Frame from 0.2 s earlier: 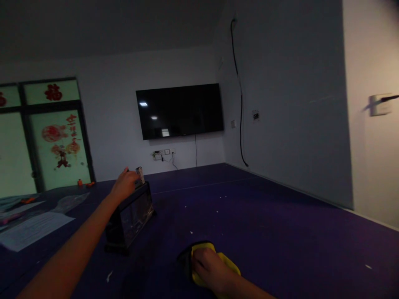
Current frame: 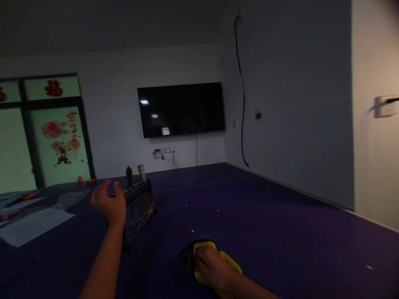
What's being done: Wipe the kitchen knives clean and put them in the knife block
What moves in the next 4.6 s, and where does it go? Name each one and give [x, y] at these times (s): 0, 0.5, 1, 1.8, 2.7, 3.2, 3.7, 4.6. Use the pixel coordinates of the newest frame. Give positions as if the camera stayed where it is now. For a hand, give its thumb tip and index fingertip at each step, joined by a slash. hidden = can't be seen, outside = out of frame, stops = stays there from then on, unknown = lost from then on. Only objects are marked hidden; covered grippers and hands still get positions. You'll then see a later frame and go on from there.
black knife block with clear sides: [137, 211] [131, 212] [127, 210] [131, 204] [164, 203] [186, 201] [231, 193] [231, 201]
black-handled knife: [130, 177] [126, 180] [124, 180] [128, 173] [162, 162] [183, 162] [228, 160] [226, 173]
cleaver with patterned silver handle: [142, 174] [140, 175] [138, 176] [143, 168] [192, 161] [211, 161] [249, 164] [245, 175]
yellow and dark gray cloth: [209, 262] [202, 263] [196, 263] [193, 268] [199, 267] stops
left hand: [120, 185]/[114, 179] [126, 191]/[94, 194] [122, 195]/[94, 203] [121, 189]/[103, 191] [147, 180]/[146, 175] [166, 182]/[162, 175] [146, 177]/[169, 178] [162, 183]/[162, 185]
right hand: [195, 262]/[196, 271] [191, 259]/[191, 270] [182, 258]/[186, 271] [186, 259]/[180, 244] [200, 176]/[202, 162] [216, 173]/[219, 161] [247, 179]/[271, 172] [245, 188]/[266, 183]

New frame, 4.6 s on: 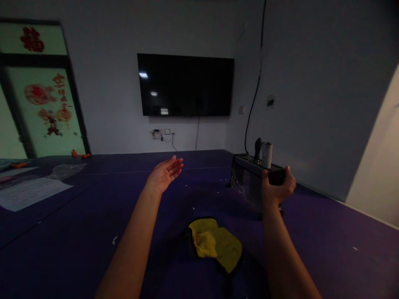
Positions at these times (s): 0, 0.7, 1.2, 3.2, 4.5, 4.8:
left hand: [176, 158]/[175, 160] [159, 149]/[158, 155] [154, 148]/[156, 153] [159, 145]/[170, 164] [214, 186]/[211, 210] [213, 184]/[211, 210]
right hand: [263, 171]/[288, 168] [260, 164]/[292, 158] [186, 190]/[188, 184] [264, 140]/[245, 149] [191, 164]/[174, 177] [189, 166]/[173, 178]

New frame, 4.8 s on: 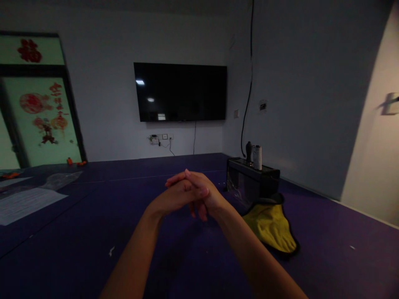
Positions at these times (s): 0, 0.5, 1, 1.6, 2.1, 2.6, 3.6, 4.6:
left hand: [208, 189]/[207, 214] [194, 173]/[203, 191] [194, 174]/[203, 195] [192, 174]/[199, 191] [194, 175]/[199, 198] [194, 177]/[197, 199] [169, 170]/[170, 178] [150, 155]/[151, 165]
right hand: [185, 172]/[170, 184] [195, 171]/[193, 179] [196, 175]/[194, 181] [195, 175]/[195, 181] [194, 178]/[185, 177] [197, 180]/[193, 185] [277, 164]/[284, 161] [252, 169]/[281, 167]

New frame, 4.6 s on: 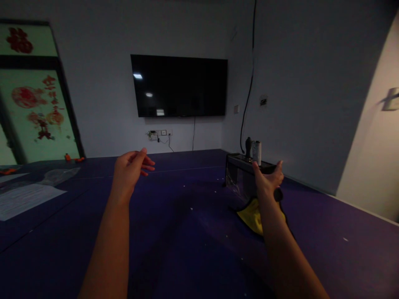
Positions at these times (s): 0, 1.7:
black knife block with clear sides: [246, 179] [195, 178]
black-handled knife: [248, 149] [197, 130]
cleaver with patterned silver handle: [257, 154] [225, 135]
left hand: [148, 150]/[149, 160] [169, 161]/[162, 149]
right hand: [252, 164]/[281, 162] [226, 150]/[222, 142]

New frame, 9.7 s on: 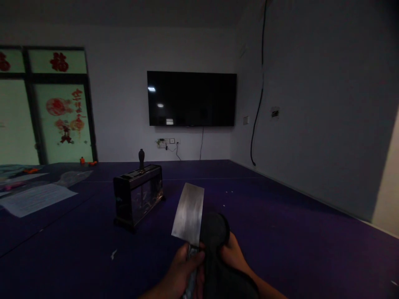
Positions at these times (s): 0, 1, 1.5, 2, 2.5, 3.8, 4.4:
cleaver with patterned silver handle: [190, 223] [188, 222] [191, 219] [190, 219] [186, 222] [190, 224] [194, 230]
yellow and dark gray cloth: [216, 249] [206, 253] [202, 252] [202, 253] [205, 251] [204, 243] [210, 235]
left hand: [202, 249]/[202, 249] [202, 260]/[200, 256] [203, 260]/[202, 249] [203, 261]/[201, 248] [199, 263]/[196, 256] [202, 266]/[198, 259] [204, 274]/[202, 264]
right hand: [213, 237]/[208, 230] [205, 258]/[196, 238] [204, 263]/[190, 244] [204, 262]/[189, 246] [210, 257]/[194, 230] [209, 267]/[194, 243] [218, 240]/[201, 227]

